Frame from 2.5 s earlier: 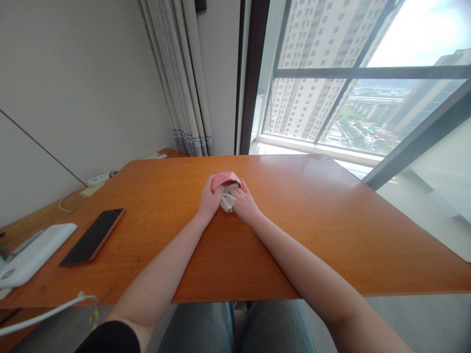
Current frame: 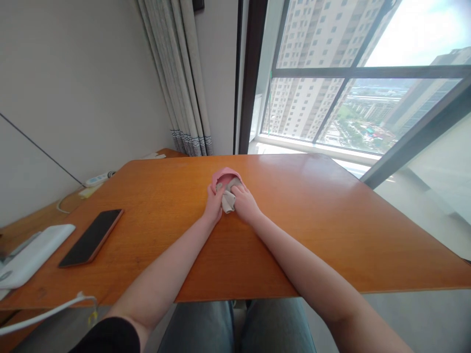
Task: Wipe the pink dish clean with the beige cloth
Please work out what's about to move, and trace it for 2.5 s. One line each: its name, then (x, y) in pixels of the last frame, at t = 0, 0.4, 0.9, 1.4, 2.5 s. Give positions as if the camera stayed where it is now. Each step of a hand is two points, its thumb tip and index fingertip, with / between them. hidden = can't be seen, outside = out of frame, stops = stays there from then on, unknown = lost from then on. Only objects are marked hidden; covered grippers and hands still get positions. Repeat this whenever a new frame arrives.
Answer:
left hand: (224, 184)/(219, 182) (227, 186)/(217, 174) (225, 186)/(219, 176) (218, 183)/(213, 177) (219, 182)/(208, 173)

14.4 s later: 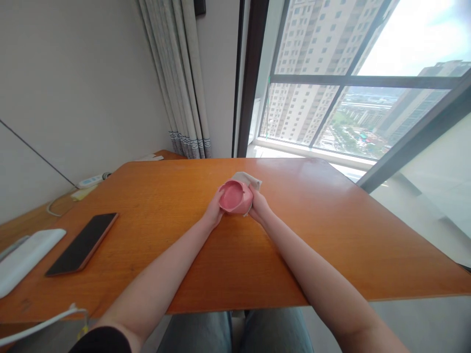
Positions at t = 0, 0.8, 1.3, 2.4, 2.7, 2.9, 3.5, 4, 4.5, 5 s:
pink dish: (235, 197) (226, 192) (225, 192) (236, 199) (232, 194) (235, 200) (232, 196) (233, 195) (283, 186) (285, 188)
beige cloth: (249, 181) (243, 197) (243, 198) (251, 197) (247, 200) (250, 197) (247, 200) (235, 215) (237, 207) (235, 205)
left hand: (225, 188)/(228, 185) (217, 187)/(217, 183) (215, 187)/(212, 182) (226, 192)/(226, 191) (223, 190)/(220, 187) (226, 192)/(225, 191) (220, 190)/(221, 188) (222, 188)/(221, 185) (236, 203)/(238, 202) (220, 197)/(222, 195)
right hand: (251, 181)/(239, 184) (243, 186)/(237, 185) (242, 185)/(235, 185) (249, 186)/(242, 184) (248, 186)/(241, 182) (251, 185)/(242, 184) (248, 186)/(242, 183) (239, 190)/(241, 179) (294, 179)/(291, 177) (297, 182)/(292, 183)

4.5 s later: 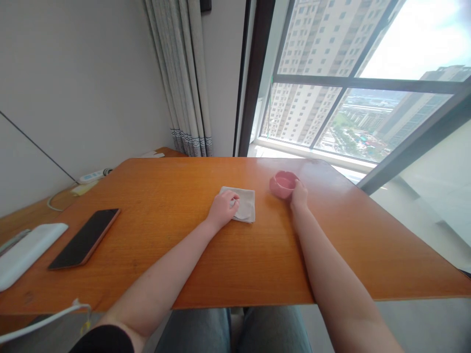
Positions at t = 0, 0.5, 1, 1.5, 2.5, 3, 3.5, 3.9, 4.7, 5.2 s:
beige cloth: (239, 205) (236, 204) (237, 205) (236, 202) (221, 198) (225, 200) (233, 201) (232, 202) (232, 195) (220, 193)
left hand: (238, 201)/(239, 201) (221, 195)/(223, 193) (226, 199)/(222, 191) (228, 197)/(229, 189) (189, 186)/(188, 179) (203, 191)/(201, 188) (206, 190)/(207, 192) (205, 188)/(206, 187) (207, 194)/(199, 196) (191, 187)/(186, 177)
right hand: (296, 179)/(292, 177) (298, 183)/(293, 183) (304, 179)/(314, 172) (241, 202)/(245, 189) (247, 208)/(240, 203) (247, 202)/(245, 195) (261, 197)/(259, 190) (265, 194)/(260, 190) (241, 202)/(248, 195) (239, 203)/(239, 196)

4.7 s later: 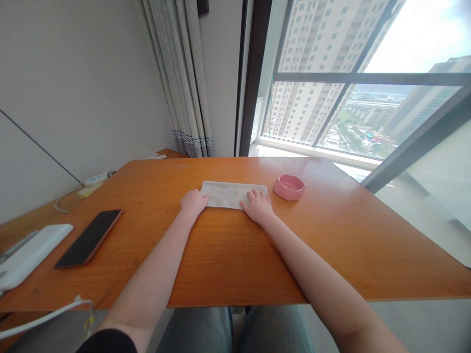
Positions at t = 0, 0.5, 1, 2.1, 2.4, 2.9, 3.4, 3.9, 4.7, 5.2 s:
beige cloth: (233, 195) (220, 193) (224, 195) (230, 198) (264, 215) (312, 225) stops
left hand: (207, 194)/(199, 196) (191, 188)/(186, 178) (231, 202)/(236, 193) (221, 191)/(224, 185) (226, 201)/(225, 190) (227, 202)/(227, 194) (228, 203)/(233, 200) (228, 205)/(233, 204) (233, 204)/(232, 207) (232, 204)/(233, 205)
right hand: (241, 202)/(248, 194) (239, 202)/(239, 196) (232, 207)/(228, 198) (230, 208)/(225, 199) (258, 218)/(262, 215) (282, 209)/(278, 211) (225, 197)/(218, 191) (228, 204)/(220, 198) (281, 185)/(288, 180) unknown

